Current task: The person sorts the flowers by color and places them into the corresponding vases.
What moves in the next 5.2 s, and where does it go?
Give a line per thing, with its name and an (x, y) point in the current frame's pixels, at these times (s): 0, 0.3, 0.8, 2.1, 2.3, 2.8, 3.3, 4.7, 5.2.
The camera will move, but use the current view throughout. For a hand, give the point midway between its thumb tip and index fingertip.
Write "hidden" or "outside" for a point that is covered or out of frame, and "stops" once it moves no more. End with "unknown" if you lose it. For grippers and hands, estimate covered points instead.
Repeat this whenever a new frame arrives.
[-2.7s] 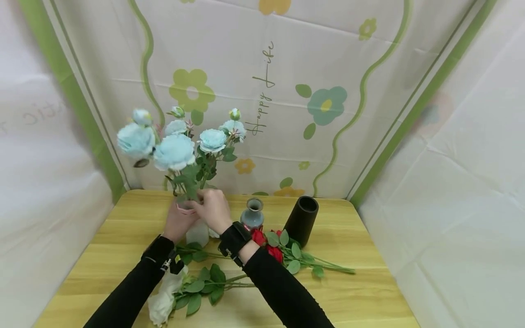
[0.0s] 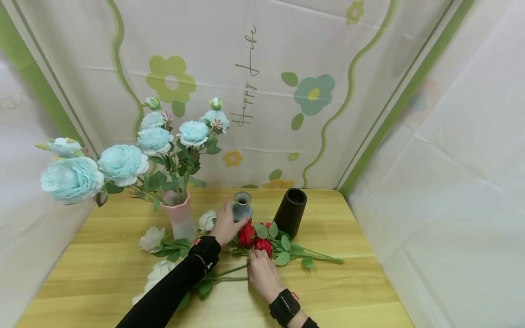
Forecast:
white rose: (210, 222) (210, 222) (229, 243) (227, 259) (231, 265) (246, 272) (266, 274) (314, 221) hidden
right hand: (250, 260) (251, 260) (252, 267) (270, 279) (279, 280) (299, 275) (313, 265) (286, 239) unknown

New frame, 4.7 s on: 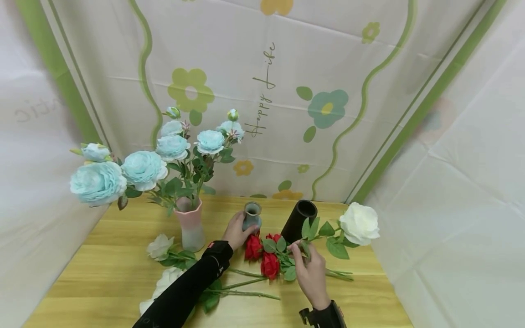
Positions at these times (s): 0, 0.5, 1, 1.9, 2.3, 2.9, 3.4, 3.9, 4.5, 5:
white rose: (326, 234) hidden hidden (276, 188) (254, 184) (246, 199) stops

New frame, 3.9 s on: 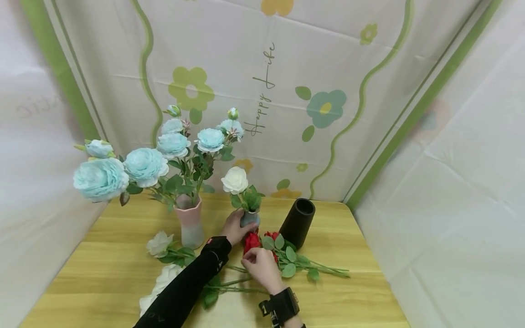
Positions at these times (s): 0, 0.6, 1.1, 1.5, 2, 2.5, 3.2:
white rose: (208, 294) (208, 294) (210, 292) (213, 291) (221, 285) (230, 280) (239, 279)
right hand: (242, 263) (230, 291) (233, 290) (243, 285) (252, 285) (260, 282) (271, 283)

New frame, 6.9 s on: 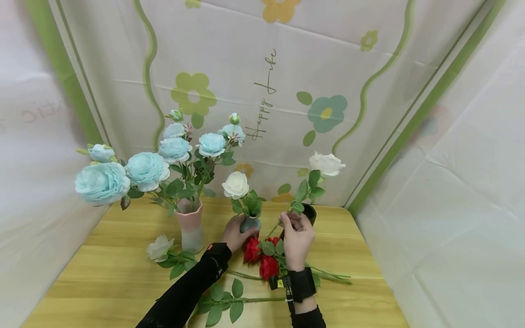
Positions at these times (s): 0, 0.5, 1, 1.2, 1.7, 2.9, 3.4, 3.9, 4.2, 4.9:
white rose: (306, 193) (306, 193) (307, 193) (296, 190) (266, 186) (255, 201) stops

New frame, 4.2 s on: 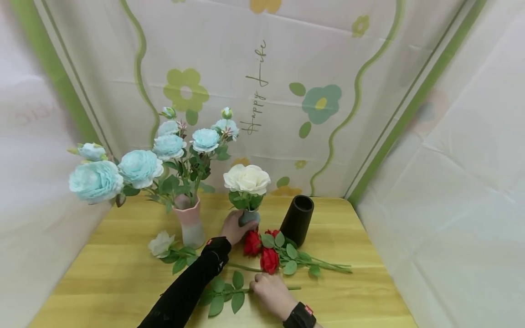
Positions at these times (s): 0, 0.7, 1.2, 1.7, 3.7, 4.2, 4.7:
white rose: (225, 293) (223, 294) (221, 295) (226, 301) (275, 231) (309, 202) (321, 189)
right hand: (255, 293) (253, 293) (252, 292) (258, 293) (277, 234) (279, 223) (284, 211)

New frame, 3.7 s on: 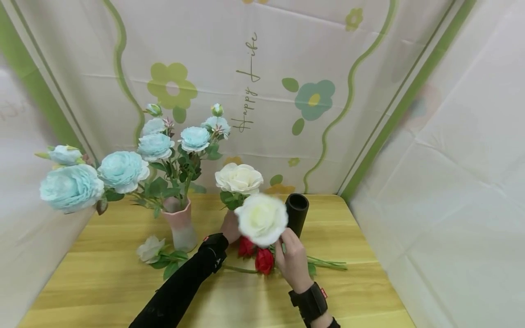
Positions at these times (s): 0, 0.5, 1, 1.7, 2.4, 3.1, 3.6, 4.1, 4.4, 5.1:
white rose: (271, 232) (304, 201) (316, 187) (313, 184) (280, 183) (269, 188) (272, 197) (267, 198) stops
right hand: (273, 236) (275, 224) (278, 210) (274, 198) (256, 197) (252, 205) (252, 209) (249, 205) (249, 206) (258, 224)

